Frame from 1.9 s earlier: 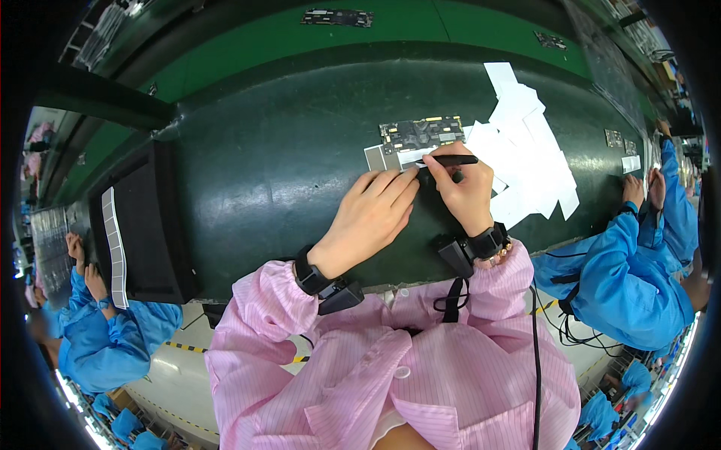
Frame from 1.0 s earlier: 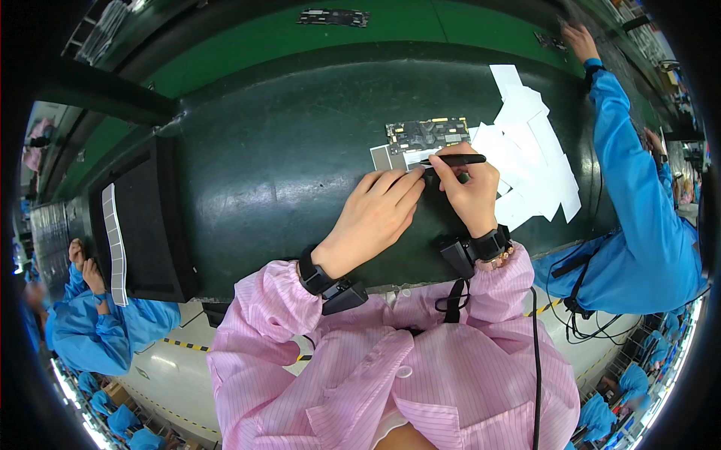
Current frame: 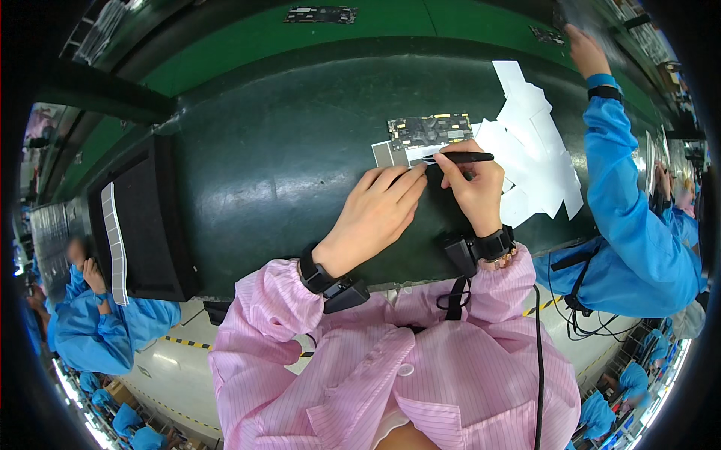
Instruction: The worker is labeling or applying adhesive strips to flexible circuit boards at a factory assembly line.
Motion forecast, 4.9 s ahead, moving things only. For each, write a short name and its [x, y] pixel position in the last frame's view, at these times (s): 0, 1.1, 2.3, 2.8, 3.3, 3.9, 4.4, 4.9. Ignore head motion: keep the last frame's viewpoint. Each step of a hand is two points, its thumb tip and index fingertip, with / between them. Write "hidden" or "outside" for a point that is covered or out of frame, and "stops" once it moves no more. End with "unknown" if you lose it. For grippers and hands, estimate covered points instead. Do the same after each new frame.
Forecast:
black tweezers: [463, 156] [474, 147] [449, 135] [447, 135] [443, 136] [455, 152] stops
left hand: [411, 205]/[423, 180] [411, 204]/[423, 180] [401, 194]/[409, 165] [401, 194]/[408, 165] [401, 193]/[408, 163] [403, 194]/[410, 173] [406, 202]/[415, 183] [405, 201]/[415, 182]
right hand: [437, 159]/[441, 154] [447, 146]/[452, 147] [424, 137]/[428, 133] [423, 137]/[427, 135] [419, 138]/[425, 134] [432, 155]/[438, 151] stops

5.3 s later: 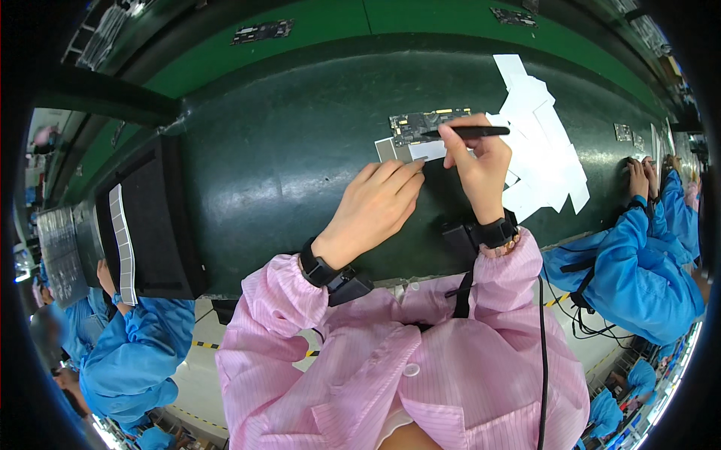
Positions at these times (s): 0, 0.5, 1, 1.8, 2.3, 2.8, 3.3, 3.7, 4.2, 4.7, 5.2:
black tweezers: [470, 132] [447, 106] [443, 107] [482, 97] [512, 101] [469, 112] [493, 109] [476, 121] [517, 119] [536, 121] [531, 115]
black circuit board: [430, 125] [430, 125] [430, 125] [442, 125] [400, 29] [358, 12] stops
black circuit board: [514, 17] [514, 17] [514, 17] [514, 17] [514, 17] [514, 17] [514, 17] [514, 17] [514, 17] [479, 6] [488, 32]
left hand: [409, 195]/[419, 176] [397, 167]/[404, 141] unknown
right hand: [439, 130]/[443, 128] [421, 109]/[427, 110] [418, 112]/[426, 112] [457, 90]/[460, 92] [495, 87]/[490, 84] [449, 97]/[453, 91] [481, 96]/[460, 87] [475, 113]/[456, 113] [509, 112]/[499, 107] [537, 115]/[525, 111] [529, 107]/[516, 105]

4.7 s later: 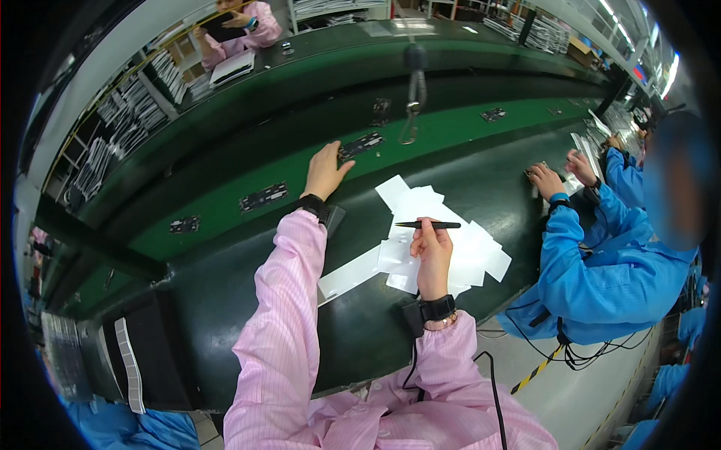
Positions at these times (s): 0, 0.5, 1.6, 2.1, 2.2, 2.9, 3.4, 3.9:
black tweezers: [429, 225] [423, 222] [379, 247] [363, 272] [363, 278] [365, 276] [366, 279] [362, 282]
black circuit board: [359, 145] [354, 177] [333, 254] stops
left hand: [350, 161]/[338, 142] [336, 192]/[327, 175] [320, 278]/[311, 259] [336, 323]/[337, 311] [334, 323]/[337, 310] [350, 325]/[341, 305] stops
right hand: [427, 220]/[418, 221] [418, 217]/[409, 219] [365, 252]/[366, 248] [348, 276]/[352, 269] [350, 278]/[352, 270] [351, 281]/[356, 277] [351, 284]/[355, 280] [349, 286]/[352, 282]

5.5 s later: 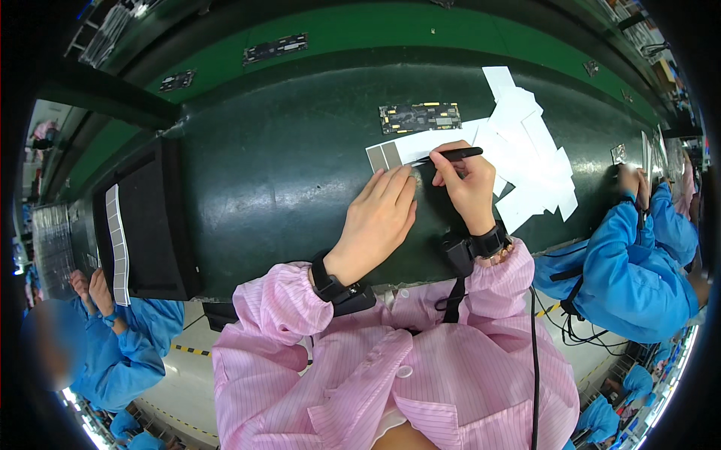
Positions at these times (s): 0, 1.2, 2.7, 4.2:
black tweezers: [452, 155] [461, 133] [442, 136] [453, 178]
black circuit board: [419, 117] [419, 136] stops
left hand: [411, 205]/[413, 179] [399, 195]/[398, 157] [397, 194]/[398, 175] [400, 192]/[403, 164]
right hand: [433, 157]/[435, 155] [444, 132]/[445, 132] [423, 137]/[425, 135] [434, 180]/[439, 177]

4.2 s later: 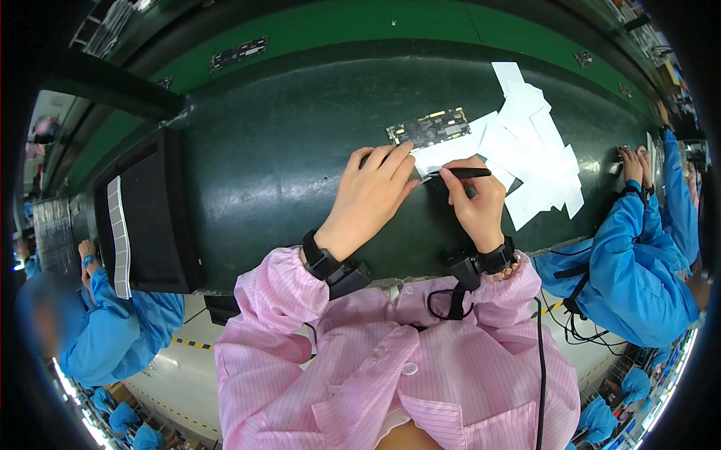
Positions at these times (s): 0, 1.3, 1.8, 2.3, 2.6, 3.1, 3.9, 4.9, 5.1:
black tweezers: [462, 172] [436, 121] [429, 124] [424, 123] [484, 105] [503, 106] [497, 110] [497, 113] [550, 130]
black circuit board: [428, 129] [428, 129] [428, 129] [428, 129] [429, 130] [350, 61] [257, 42] stops
black circuit board: outside outside outside outside outside outside outside [475, 137] [512, 107]
left hand: [408, 185]/[412, 156] [399, 180]/[405, 153] [399, 181]/[403, 154] [406, 181]/[405, 147] [406, 169]/[406, 136] [349, 80]/[340, 58] outside [407, 161]/[403, 123] [403, 158]/[387, 95]
right hand: [443, 173]/[447, 171] [420, 120]/[425, 119] [413, 124]/[420, 123] [410, 125]/[416, 123] [463, 99]/[466, 98] [490, 99]/[489, 99] [480, 102]/[481, 102] [472, 106]/[478, 99] [540, 119]/[544, 113]

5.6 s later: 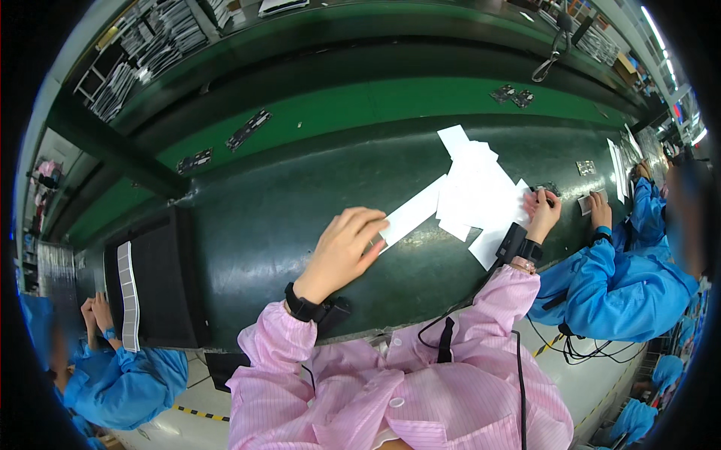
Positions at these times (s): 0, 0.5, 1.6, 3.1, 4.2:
black tweezers: [545, 199] [559, 178] hidden [411, 162] [420, 193]
black circuit board: [502, 93] [502, 93] [499, 100] [378, 202] [377, 198]
left hand: [380, 245]/[384, 225] [388, 260]/[398, 243] [388, 259]/[396, 241] [396, 264]/[397, 245] [398, 263]/[399, 232]
right hand: [541, 189]/[547, 192] [548, 171]/[551, 164] [480, 89]/[502, 90] [412, 210]/[396, 184] [402, 198]/[405, 195]

